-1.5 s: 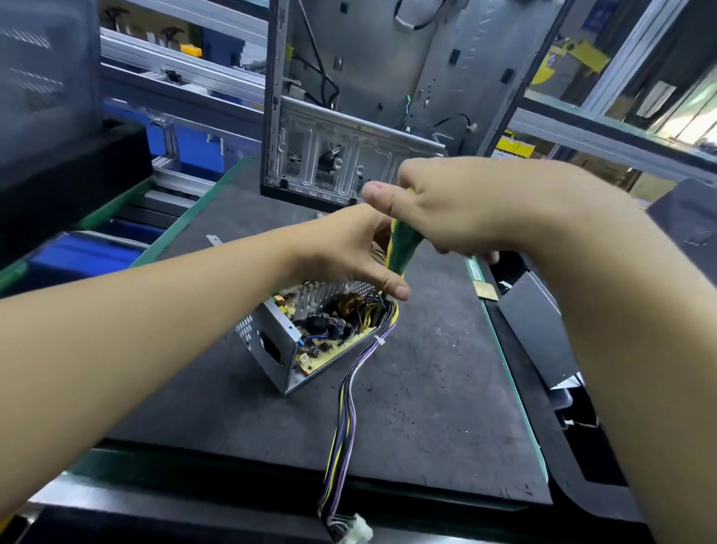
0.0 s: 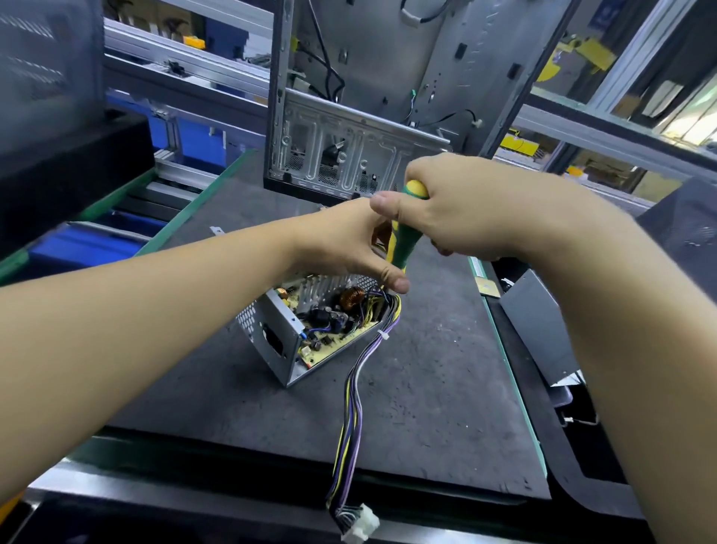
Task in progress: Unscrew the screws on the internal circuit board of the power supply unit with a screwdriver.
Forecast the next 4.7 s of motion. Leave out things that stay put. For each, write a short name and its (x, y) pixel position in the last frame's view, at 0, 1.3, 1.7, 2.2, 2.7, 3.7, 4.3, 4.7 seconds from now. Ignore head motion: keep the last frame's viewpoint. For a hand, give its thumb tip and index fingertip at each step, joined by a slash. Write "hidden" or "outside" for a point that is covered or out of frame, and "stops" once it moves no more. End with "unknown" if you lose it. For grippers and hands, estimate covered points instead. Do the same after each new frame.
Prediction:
green and yellow screwdriver: (400, 252) (527, 250) (644, 247) (679, 263) (480, 200) (435, 168) (445, 158) (484, 174)
open power supply unit with cables: (316, 319) (316, 319) (316, 319) (316, 319) (319, 302) (332, 311) (286, 289) (285, 329)
left hand: (418, 289)/(418, 248) (475, 338)/(473, 285) (494, 332)/(489, 348) (521, 340)/(544, 361) (329, 267)/(346, 222) (308, 225)/(297, 232) (263, 198)/(253, 203) (355, 325)/(402, 318)
right hand: (372, 197)/(418, 212) (532, 181)/(549, 188) (678, 182)/(690, 188) (715, 198)/outside (500, 123)/(526, 140) (452, 73)/(477, 97) (479, 52)/(503, 85) (521, 36)/(549, 77)

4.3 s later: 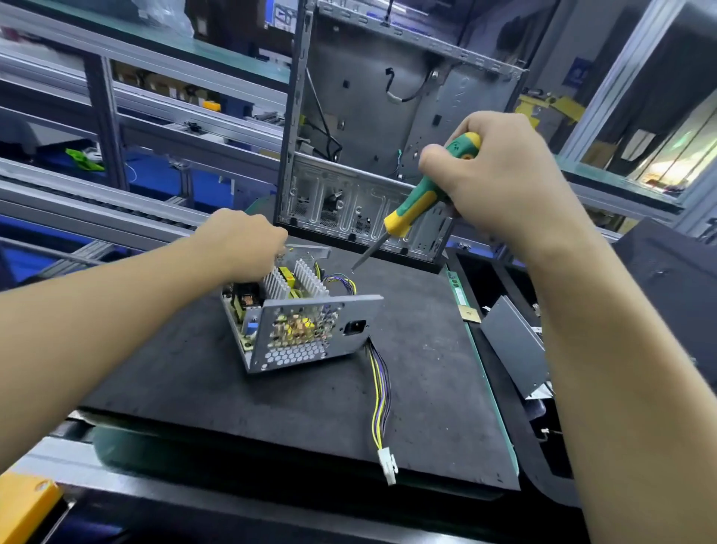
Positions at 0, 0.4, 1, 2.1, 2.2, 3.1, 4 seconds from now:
green and yellow screwdriver: (410, 210) (437, 221) (447, 216) (427, 226) (405, 245) (361, 293) (359, 298)
open power supply unit with cables: (294, 311) (295, 337) (292, 300) (314, 309) (312, 318) stops
left hand: (275, 239)/(267, 243) (349, 338)/(388, 333) (412, 293)/(402, 295) (357, 240)/(308, 233) (354, 241)/(319, 214) (358, 338)/(352, 328) (350, 343)/(353, 331)
right hand: (425, 145)/(446, 162) (449, 138)/(475, 158) (460, 149)/(485, 167) (442, 159)/(463, 177) (404, 180)/(429, 189) (352, 248)/(372, 248) (345, 255)/(370, 255)

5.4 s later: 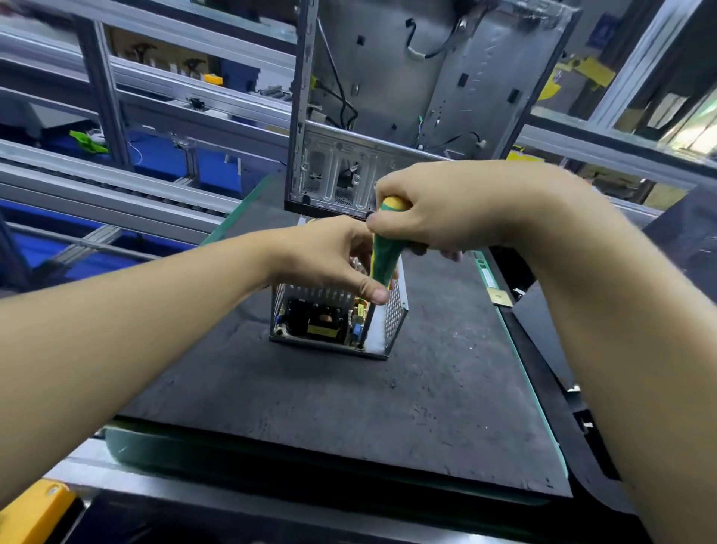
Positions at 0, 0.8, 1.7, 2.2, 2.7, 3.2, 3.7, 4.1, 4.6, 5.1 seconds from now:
green and yellow screwdriver: (382, 269) (389, 273) (391, 269) (385, 269) (387, 275) (387, 273) (389, 272) (416, 258) (458, 237) (588, 232)
small screw: hidden hidden hidden hidden hidden hidden hidden (372, 341) (389, 311) hidden
left hand: (392, 294)/(393, 276) (385, 288)/(402, 270) (381, 289)/(402, 270) (388, 297)/(412, 271) (384, 297)/(403, 274) (387, 292)/(402, 273) (389, 288)/(407, 272) (371, 337)/(394, 304) (395, 323)/(391, 331) (537, 371)/(544, 393)
right hand: (366, 218)/(391, 228) (351, 221)/(379, 231) (384, 235)/(383, 233) (392, 239)/(378, 244) (384, 230)/(377, 240) (366, 225)/(384, 233) (371, 223)/(386, 228) (412, 196)/(426, 205) (473, 173)/(485, 189) (613, 173)/(630, 195)

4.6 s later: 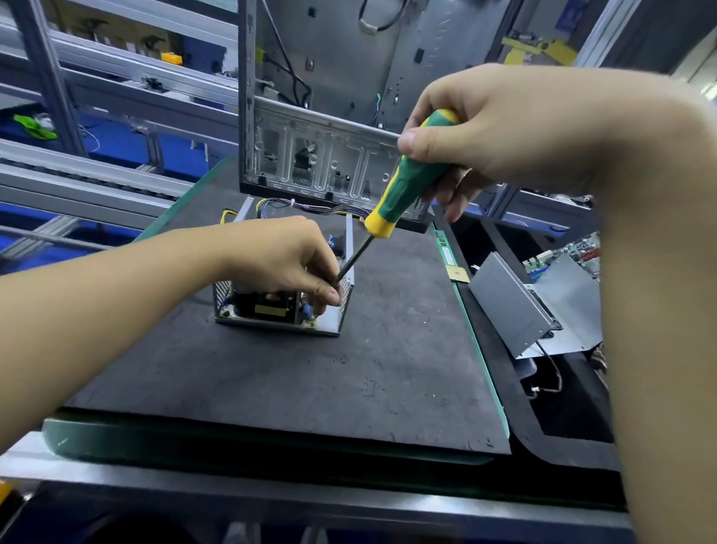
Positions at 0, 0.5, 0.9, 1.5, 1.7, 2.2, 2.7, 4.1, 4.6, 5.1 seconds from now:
green and yellow screwdriver: (391, 206) (521, 201) (533, 223) (272, 217) (244, 242) (234, 246) (235, 247) (233, 250) (223, 245) (233, 233)
left hand: (341, 298)/(336, 306) (479, 339)/(486, 359) (466, 322)/(509, 341) (262, 272)/(289, 249) (244, 272)/(241, 275) (240, 285)/(248, 278) (238, 286)/(263, 269) (236, 291)/(262, 272) (226, 263)/(245, 252) (232, 253)/(256, 223)
right hand: (400, 140)/(415, 157) (539, 141)/(558, 163) (547, 163)/(566, 183) (259, 142)/(291, 154) (218, 185)/(248, 185) (194, 202)/(216, 195) (192, 198)/(221, 192) (171, 199)/(230, 191) (202, 221)/(202, 204) (218, 202)/(215, 194)

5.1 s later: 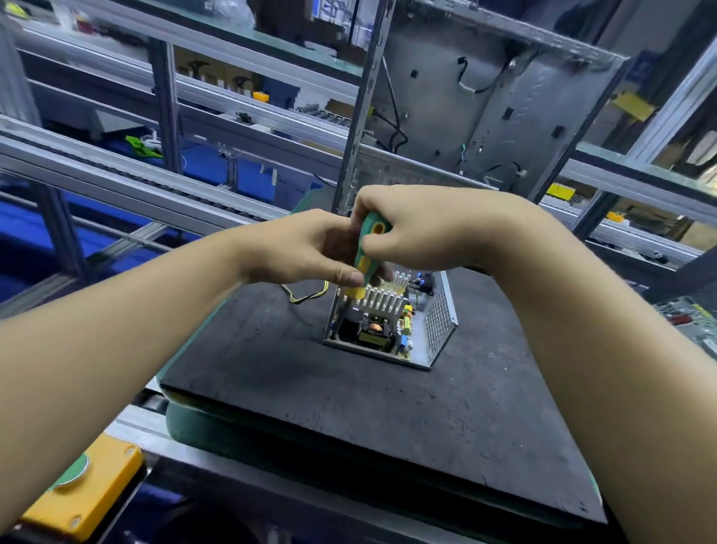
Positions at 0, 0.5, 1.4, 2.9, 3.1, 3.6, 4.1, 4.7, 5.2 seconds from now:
green and yellow screwdriver: (363, 267) (360, 268) (353, 265) (357, 263) (362, 270) (357, 274) (359, 272) (372, 266) (427, 233)
small screw: hidden hidden hidden hidden hidden hidden hidden (339, 331) (369, 311)
left hand: (357, 284)/(378, 260) (357, 286)/(373, 262) (372, 289)/(367, 261) (380, 286)/(377, 267) (356, 285)/(371, 270) (368, 299)/(382, 277) (358, 294)/(367, 276) (359, 291)/(353, 258) (374, 331)/(370, 295)
right hand: (361, 241)/(356, 234) (351, 235)/(361, 219) (340, 198)/(377, 223) (348, 197)/(380, 218) (354, 225)/(367, 233) (326, 243)/(348, 220) (328, 233)/(363, 226) (366, 202)/(382, 211) (439, 161)/(449, 176)

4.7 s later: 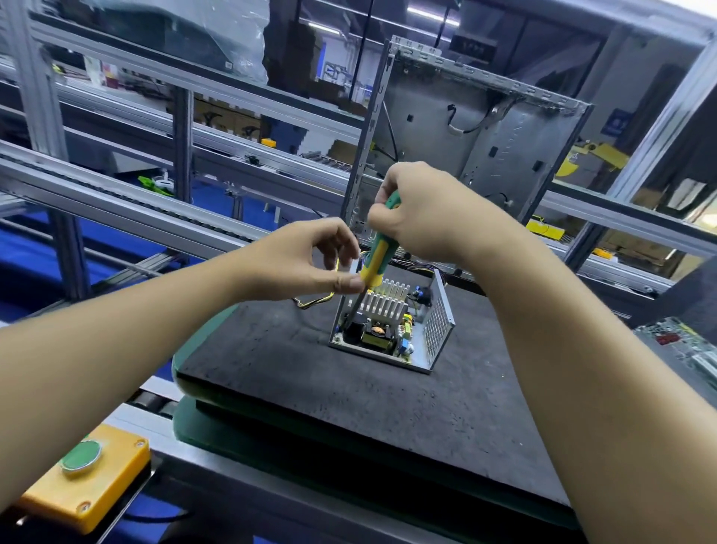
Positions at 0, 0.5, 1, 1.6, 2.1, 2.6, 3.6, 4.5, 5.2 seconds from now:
green and yellow screwdriver: (376, 262) (424, 230) (456, 241) (478, 250) (597, 287) (673, 337) (513, 231) (439, 269) (441, 272)
open power supply unit with cables: (391, 317) (391, 317) (391, 317) (391, 317) (391, 317) (391, 317) (381, 319) (378, 324) (378, 324)
small screw: (345, 326) (375, 304) hidden hidden hidden hidden hidden hidden hidden
left hand: (365, 282)/(360, 258) (378, 326)/(373, 296) (386, 304)/(382, 314) (414, 307)/(397, 321) (549, 352)/(563, 376) (595, 391)/(625, 418) (375, 323)/(383, 288) (433, 298)/(433, 293) (431, 300)/(434, 300)
right hand: (372, 205)/(385, 216) (433, 169)/(441, 183) (468, 180)/(478, 188) (501, 199)/(512, 207) (626, 233)/(629, 233) (701, 282)/(713, 285) (536, 167)/(543, 182) (438, 219)/(447, 227) (446, 222)/(454, 232)

